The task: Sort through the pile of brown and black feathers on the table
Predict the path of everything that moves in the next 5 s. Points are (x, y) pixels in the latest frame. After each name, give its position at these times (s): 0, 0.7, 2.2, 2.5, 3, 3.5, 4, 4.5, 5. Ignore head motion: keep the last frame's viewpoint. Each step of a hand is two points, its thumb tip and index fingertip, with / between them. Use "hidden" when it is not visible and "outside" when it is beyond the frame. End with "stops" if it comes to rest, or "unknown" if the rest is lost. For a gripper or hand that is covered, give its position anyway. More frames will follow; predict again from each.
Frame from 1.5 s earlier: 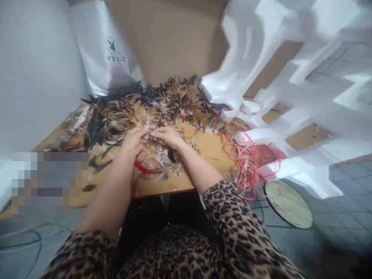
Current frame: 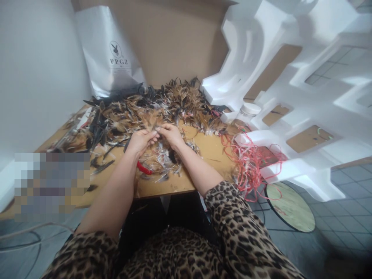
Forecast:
bunch of brown feathers: (149, 124) (139, 122) (141, 122) (145, 123) (151, 126) (144, 123) (144, 123) (151, 124) (153, 126)
small brown feather: hidden (163, 136) (159, 126) (160, 126) hidden hidden hidden hidden hidden
left hand: (157, 133)/(157, 135) (146, 126)/(147, 129) (148, 127)/(148, 126) (153, 130)/(153, 130) (157, 133)/(156, 134) (151, 128)/(151, 129) (150, 127)/(151, 129) (156, 132)/(156, 133) (159, 135)/(159, 136)
right hand: (156, 129)/(159, 130) (162, 137)/(165, 139) (161, 126)/(163, 127) (163, 123)/(164, 125) (159, 127)/(160, 128) (155, 127)/(156, 128) (155, 128)/(158, 127) (159, 131)/(160, 132) (159, 132)/(160, 132)

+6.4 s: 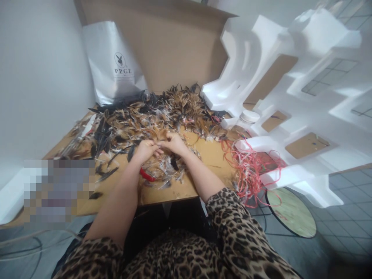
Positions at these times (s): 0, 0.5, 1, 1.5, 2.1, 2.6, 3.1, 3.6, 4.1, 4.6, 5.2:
bunch of brown feathers: (159, 136) (160, 136) (160, 137) (156, 134) (154, 133) (144, 131) (142, 131) (149, 132) (152, 134) (154, 136) (150, 131)
small dark brown feather: hidden hidden hidden hidden hidden hidden (166, 148) (164, 135) (163, 136) (162, 138) hidden
left hand: (163, 147)/(160, 148) (163, 146)/(163, 146) (163, 147)/(162, 149) (161, 145)/(160, 147) (161, 144)/(160, 146) (152, 136)/(153, 138) (150, 135)/(151, 135) (155, 139)/(156, 139) (156, 142)/(157, 140) (158, 145)/(160, 144) (157, 140)/(157, 142)
right hand: (158, 144)/(161, 144) (159, 141)/(163, 143) (158, 143)/(163, 145) (160, 140)/(161, 139) (160, 139)/(161, 139) (168, 147)/(168, 147) (168, 154)/(168, 153) (168, 138)/(168, 139) (167, 135)/(164, 136) (167, 137)/(163, 138) (159, 137)/(162, 142)

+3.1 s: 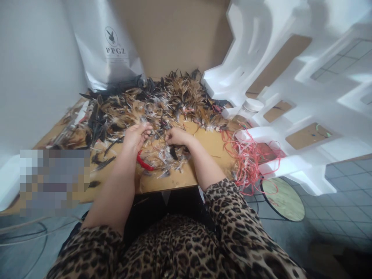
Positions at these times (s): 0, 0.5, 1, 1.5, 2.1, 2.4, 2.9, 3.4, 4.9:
bunch of brown feathers: (139, 119) (146, 120) (150, 122) (152, 124) (148, 119) (153, 121) (153, 121) (142, 119) (145, 117)
small dark brown feather: (165, 137) (163, 124) (162, 124) (161, 127) hidden hidden hidden hidden hidden
small brown feather: hidden hidden hidden hidden hidden hidden hidden (166, 136) (156, 123)
left hand: (147, 124)/(149, 124) (153, 128)/(154, 128) (154, 131)/(156, 129) (157, 134)/(158, 133) (156, 129)/(156, 131) (158, 131)/(158, 132) (158, 131)/(157, 133) (150, 125)/(151, 126) (153, 125)/(154, 125)
right hand: (167, 144)/(167, 142) (167, 126)/(167, 128) (166, 124)/(163, 125) (166, 126)/(161, 126) (158, 125)/(160, 131) (156, 130)/(160, 128) (157, 128)/(160, 125) (169, 138)/(169, 138) (159, 124)/(160, 129)

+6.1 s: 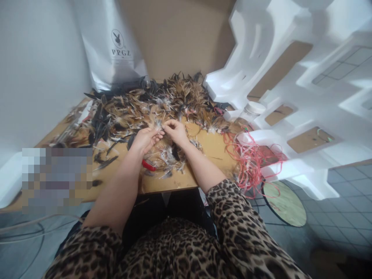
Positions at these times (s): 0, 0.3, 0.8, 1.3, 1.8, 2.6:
left hand: (161, 128)/(161, 131) (161, 129)/(161, 132) (162, 131)/(162, 132) (165, 132)/(163, 135) (166, 134)/(165, 137) (155, 125)/(156, 127)

